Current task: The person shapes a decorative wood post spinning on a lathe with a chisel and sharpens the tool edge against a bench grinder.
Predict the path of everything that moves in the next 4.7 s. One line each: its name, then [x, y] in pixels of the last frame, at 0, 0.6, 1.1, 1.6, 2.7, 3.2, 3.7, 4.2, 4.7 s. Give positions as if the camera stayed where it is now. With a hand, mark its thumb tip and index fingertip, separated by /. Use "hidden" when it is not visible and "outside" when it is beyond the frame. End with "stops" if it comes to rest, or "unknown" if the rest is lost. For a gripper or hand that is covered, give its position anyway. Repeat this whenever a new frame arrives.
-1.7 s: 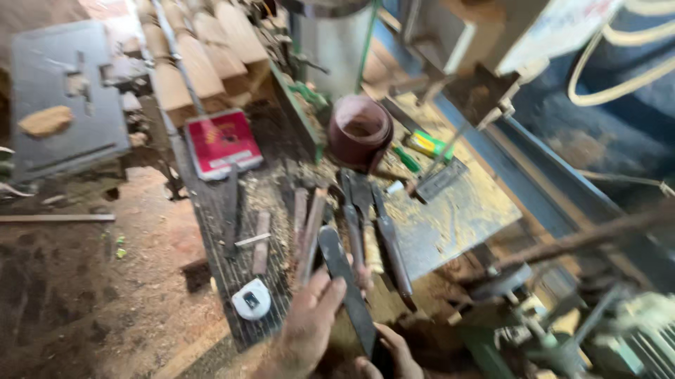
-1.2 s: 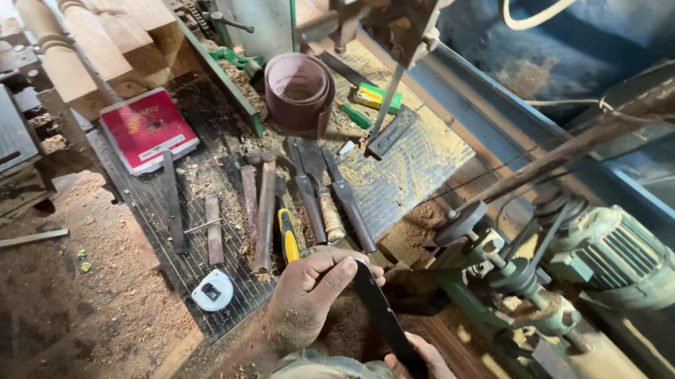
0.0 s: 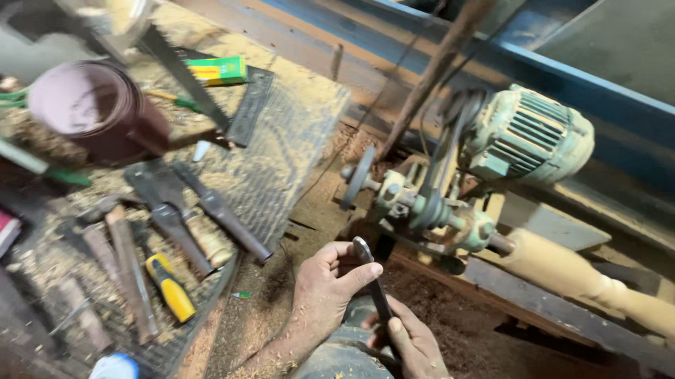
flat dark round-nosed steel chisel: [382, 307] [392, 248] [382, 242] [394, 237] [419, 247] [422, 245] [412, 237] [397, 242] [372, 236]
left hand: [375, 271]/[368, 258] [387, 234]/[390, 241] [373, 231]/[376, 236] [374, 230]/[383, 233] [376, 206]/[388, 209] [377, 215]/[388, 216] [378, 217]/[388, 221] [378, 223]/[386, 231] [364, 227]/[371, 230]
right hand: [392, 322]/[379, 299] [388, 245]/[388, 256] [375, 239]/[379, 249] [383, 232]/[394, 243] [391, 220]/[399, 221] [393, 228]/[400, 214] [391, 223]/[402, 227] [388, 240]/[392, 251] [367, 232]/[361, 237]

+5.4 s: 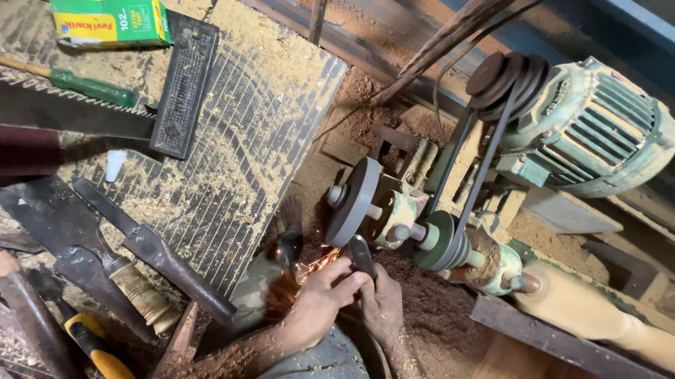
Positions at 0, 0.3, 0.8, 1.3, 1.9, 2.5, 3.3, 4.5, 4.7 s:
flat dark round-nosed steel chisel: [368, 282] [384, 282] [399, 285] [421, 312] outside outside outside outside outside
left hand: [359, 279]/[364, 272] [369, 275]/[373, 269] [366, 268]/[372, 258] [365, 261]/[380, 251] outside outside outside [608, 357]/[615, 372] [610, 358]/[617, 370]
right hand: [361, 272]/[357, 272] [370, 277]/[373, 278] [378, 277]/[388, 276] [388, 291]/[392, 286] outside outside outside outside outside

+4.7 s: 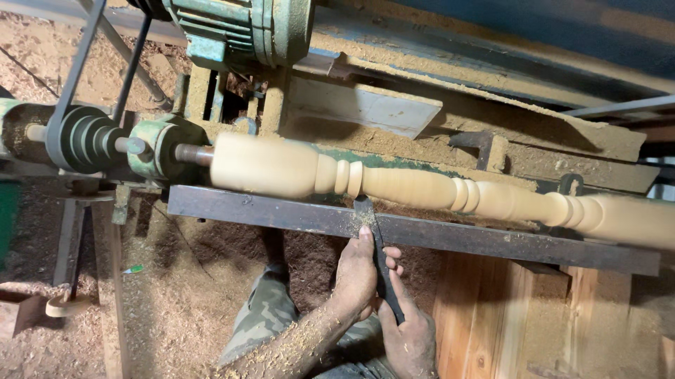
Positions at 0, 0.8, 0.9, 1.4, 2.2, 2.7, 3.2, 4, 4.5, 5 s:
left hand: [362, 230]/[383, 243] [362, 232]/[386, 242] [362, 231]/[386, 241] [363, 230]/[388, 241] [363, 229]/[385, 237] [378, 233]/[395, 248] [376, 231]/[398, 249] [372, 230]/[398, 241] [375, 230]/[399, 246] [378, 230]/[398, 253]

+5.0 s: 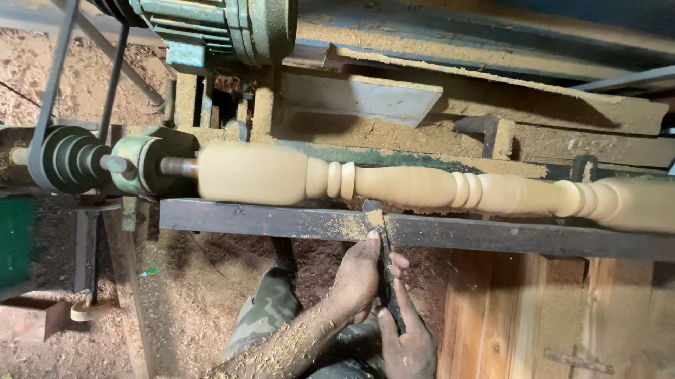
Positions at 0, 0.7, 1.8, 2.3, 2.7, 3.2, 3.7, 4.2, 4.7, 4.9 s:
flat dark round-nosed steel chisel: [386, 274] [389, 271] [387, 271] [386, 269] [384, 270] [443, 320] [540, 310] [546, 293] stops
left hand: [371, 234]/[393, 257] [365, 232]/[396, 252] [358, 233]/[391, 247] [356, 234]/[387, 243] [355, 234]/[386, 242] [446, 288]/[451, 306] [560, 268]/[569, 290] [566, 254]/[571, 275] stops
right hand: [381, 312]/[399, 275] [391, 307]/[403, 276] [394, 304]/[398, 263] [389, 301]/[397, 261] [394, 304]/[400, 267] [431, 355]/[444, 328] [523, 330]/[508, 324] [531, 317]/[517, 305] stops

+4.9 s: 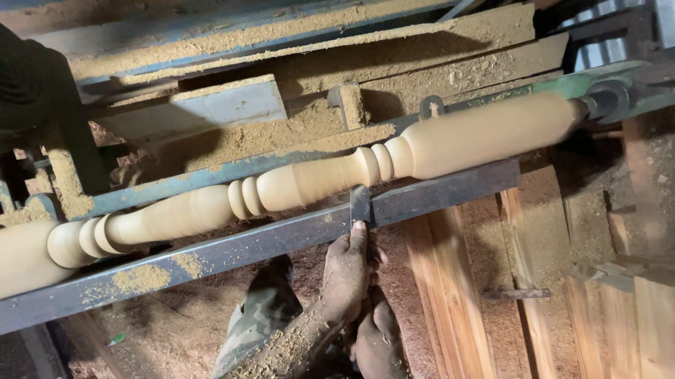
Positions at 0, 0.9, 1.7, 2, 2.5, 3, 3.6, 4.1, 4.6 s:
left hand: [358, 224]/[375, 242] [352, 227]/[374, 247] [345, 229]/[366, 249] [345, 229]/[364, 253] [348, 226]/[366, 246] [355, 222]/[373, 241] [361, 217]/[381, 234] [361, 213]/[378, 228] [351, 218]/[374, 240]
right hand: [363, 296]/[360, 282] [384, 314]/[380, 289] [374, 301]/[361, 294] [362, 299]/[348, 296] [355, 298]/[343, 289] [357, 291]/[340, 291] [369, 304]/[372, 278] [372, 303]/[371, 273] [384, 321]/[386, 287]

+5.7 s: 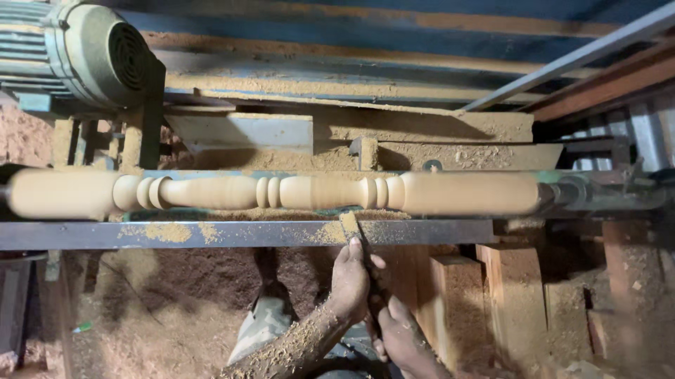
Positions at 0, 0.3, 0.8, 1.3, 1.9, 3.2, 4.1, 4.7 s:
flat dark round-nosed steel chisel: [372, 282] [367, 285] [361, 283] [359, 283] [353, 298] outside outside outside
left hand: [352, 242]/[372, 260] [352, 241]/[370, 261] [359, 238]/[372, 256] [366, 238]/[380, 258] [360, 245]/[369, 273] [79, 377]/[94, 369] outside outside
right hand: [379, 304]/[368, 307] [367, 301]/[358, 313] [361, 300]/[349, 298] [357, 302]/[340, 305] [336, 332]/[338, 329] outside outside outside

